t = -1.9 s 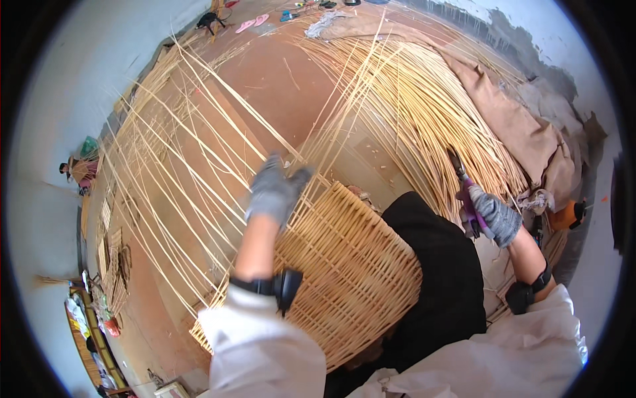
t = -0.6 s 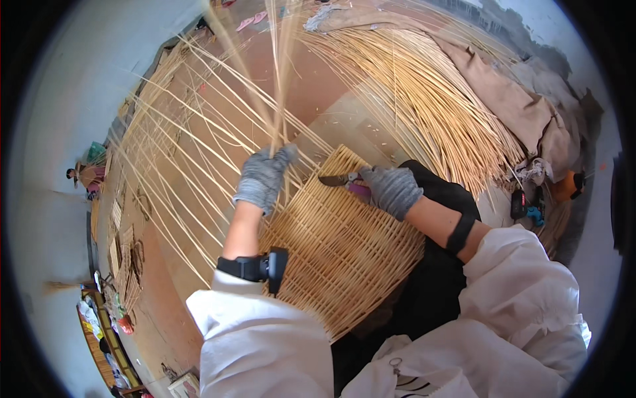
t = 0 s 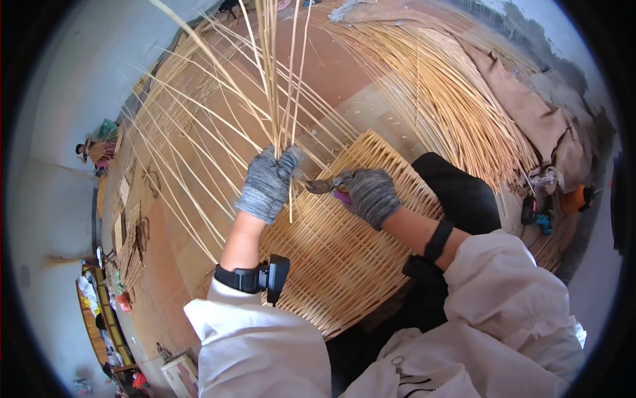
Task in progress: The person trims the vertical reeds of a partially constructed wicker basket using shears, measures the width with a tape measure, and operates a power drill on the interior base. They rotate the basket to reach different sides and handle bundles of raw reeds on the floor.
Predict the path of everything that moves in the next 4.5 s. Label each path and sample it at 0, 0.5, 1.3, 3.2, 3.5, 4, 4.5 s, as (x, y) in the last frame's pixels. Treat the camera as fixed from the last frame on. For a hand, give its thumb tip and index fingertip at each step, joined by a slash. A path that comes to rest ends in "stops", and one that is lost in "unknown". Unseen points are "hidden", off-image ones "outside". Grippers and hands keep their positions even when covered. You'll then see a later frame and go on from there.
wicker basket with upright reeds: (338, 237) (338, 237) (338, 237) (338, 237) (336, 241) (338, 251) (316, 259)
purple-handled shears: (332, 187) (307, 214) (264, 252) (447, 113) (402, 121) (446, 171) (515, 217)
bunch of trimmed reed ends: (275, 124) (187, 172) (114, 273) hidden hidden hidden hidden
left hand: (291, 149)/(289, 155) (219, 169)/(233, 174) (116, 248)/(134, 248) outside (222, 274)/(214, 281) (225, 317)/(225, 316) (220, 308)/(214, 308)
right hand: (343, 199)/(348, 172) (324, 225)/(326, 203) (281, 260)/(278, 232) (442, 129)/(441, 129) (392, 132)/(395, 135) (432, 179)/(431, 174) (505, 219)/(510, 229)

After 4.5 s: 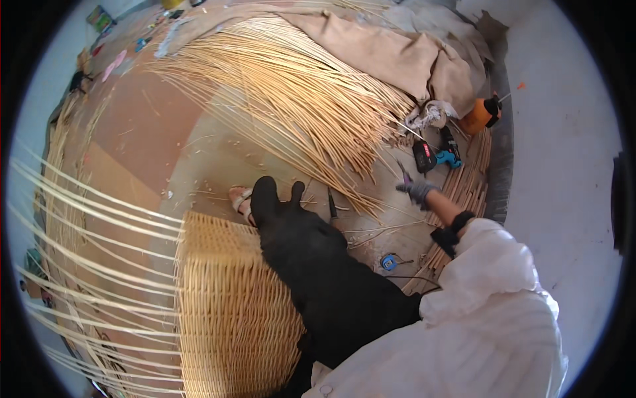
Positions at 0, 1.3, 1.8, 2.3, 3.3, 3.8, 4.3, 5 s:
wicker basket with upright reeds: (237, 303) (234, 314) (234, 314) (234, 314) (234, 314) (228, 311) (191, 332) (197, 364)
blue tape measure: (389, 263) (372, 160) outside (146, 316) (209, 231) (473, 234) outside hidden
left hand: (189, 394)/(188, 394) (276, 362)/(276, 352) (231, 383)/(226, 373) (193, 396)/(199, 394) outside/(186, 397) (233, 222)/(199, 223) (149, 353)/(140, 360) outside
right hand: (393, 190)/(407, 191) (399, 135)/(371, 131) (249, 379)/(235, 367) (209, 220)/(207, 209) (214, 237)/(211, 226) (468, 182)/(461, 182) (307, 302)/(315, 292) (119, 283)/(134, 272)

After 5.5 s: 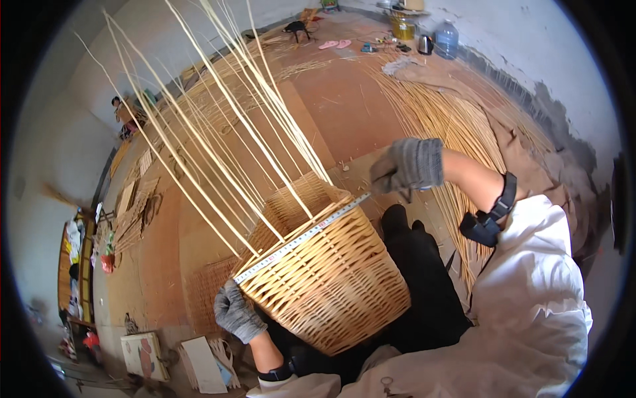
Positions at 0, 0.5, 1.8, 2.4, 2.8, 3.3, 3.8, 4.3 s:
wicker basket with upright reeds: (323, 269) (323, 269) (358, 256) (354, 265) (343, 262) stops
blue tape measure: (390, 181) (384, 188) (475, 227) (391, 229) (350, 222) (448, 165) (434, 166) (433, 166)
left hand: (229, 283)/(238, 288) (217, 294)/(214, 285) (209, 257)/(232, 265) (240, 280)/(239, 273) (234, 290)/(236, 287) (212, 280)/(214, 281) (208, 284)/(209, 283) (208, 284)/(210, 283)
right hand: (384, 190)/(384, 189) (377, 188)/(384, 190) (464, 209)/(462, 212) (360, 233)/(371, 236) (331, 233)/(338, 226) (430, 165)/(432, 167) (426, 166)/(432, 165) (426, 167)/(430, 164)

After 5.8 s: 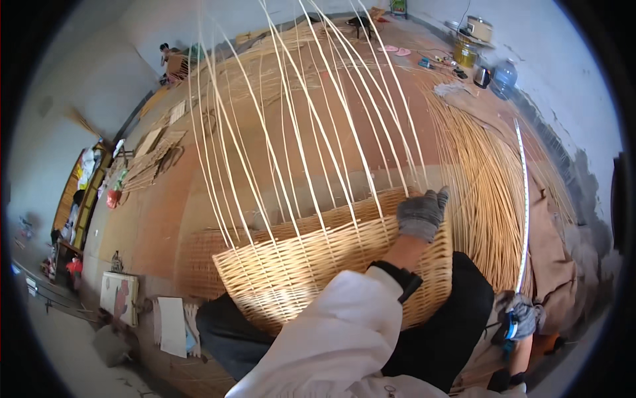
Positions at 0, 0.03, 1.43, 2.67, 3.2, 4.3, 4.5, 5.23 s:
wicker basket with upright reeds: (333, 261) (333, 261) (328, 275) (328, 275) (314, 273) (337, 275) (333, 277) (354, 264)
blue tape measure: (512, 326) (507, 323) (455, 183) (467, 234) (466, 245) (433, 257) (402, 253) (454, 280)
left hand: (444, 193)/(426, 200) (444, 194)/(425, 201) (224, 249)/(224, 248) (301, 250)/(277, 219) (261, 256)/(252, 238) (218, 255)/(225, 247) (210, 257)/(220, 246) (205, 245)/(212, 245)
right hand: (512, 302)/(507, 311) (505, 301)/(500, 309) (431, 177)/(437, 175) (459, 225)/(449, 223) (467, 227)/(461, 232) (393, 265)/(388, 267) (372, 265)/(370, 266) (434, 279)/(434, 274)

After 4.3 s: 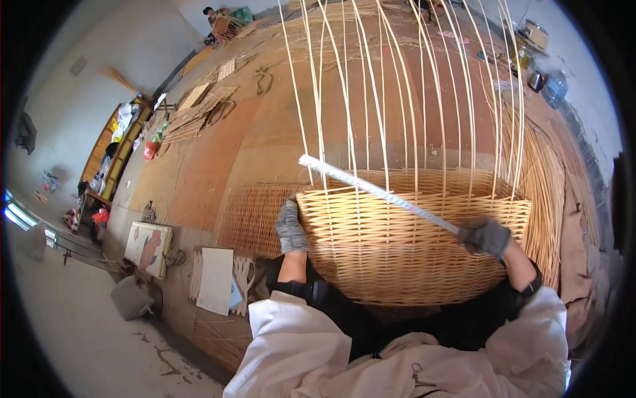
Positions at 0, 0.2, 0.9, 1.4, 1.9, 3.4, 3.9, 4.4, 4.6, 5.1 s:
wicker basket with upright reeds: (409, 239) (407, 240) (427, 230) (445, 234) (445, 234) (400, 205) stops
blue tape measure: (482, 242) (459, 231) (495, 268) (522, 207) (520, 208) hidden (507, 346) stops
blue and black cordless drill: hidden hidden hidden hidden hidden hidden (537, 331) (537, 331) (537, 331) (532, 345)
left hand: (290, 202)/(296, 195) (281, 203)/(291, 194) (276, 190)/(281, 192) (266, 191)/(267, 195) (259, 188)/(263, 188) (300, 239)/(295, 234) (324, 257)/(322, 260) (425, 304)/(416, 309) (441, 331)/(427, 333) (451, 338)/(431, 339)
right hand: (465, 236)/(461, 237) (443, 234)/(440, 235) (496, 257)/(494, 253) (523, 199)/(525, 206) (525, 201)/(526, 203) (479, 226)/(486, 221) (453, 305)/(450, 308) (485, 361)/(486, 362) (494, 359)/(499, 359) (502, 355)/(508, 356)

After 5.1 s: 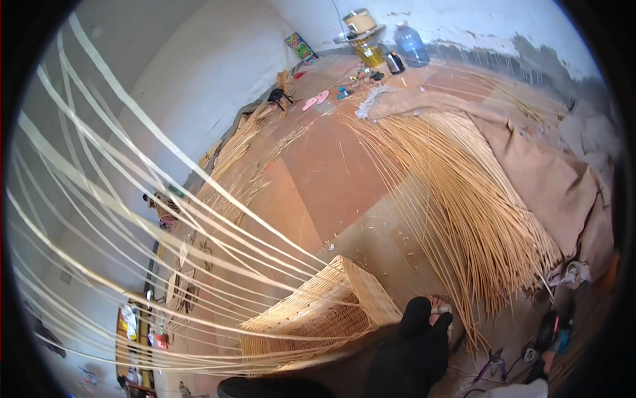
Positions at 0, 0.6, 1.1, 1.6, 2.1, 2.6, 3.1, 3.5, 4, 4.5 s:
blue and black cordless drill: (556, 333) hidden outside outside outside outside outside outside outside outside
left hand: outside (386, 397)/outside (244, 396)/(239, 393) (236, 392)/(227, 391) (227, 391)/(221, 391) (246, 390)/(235, 389) (248, 389)/(237, 388) (247, 390)/(236, 389) stops

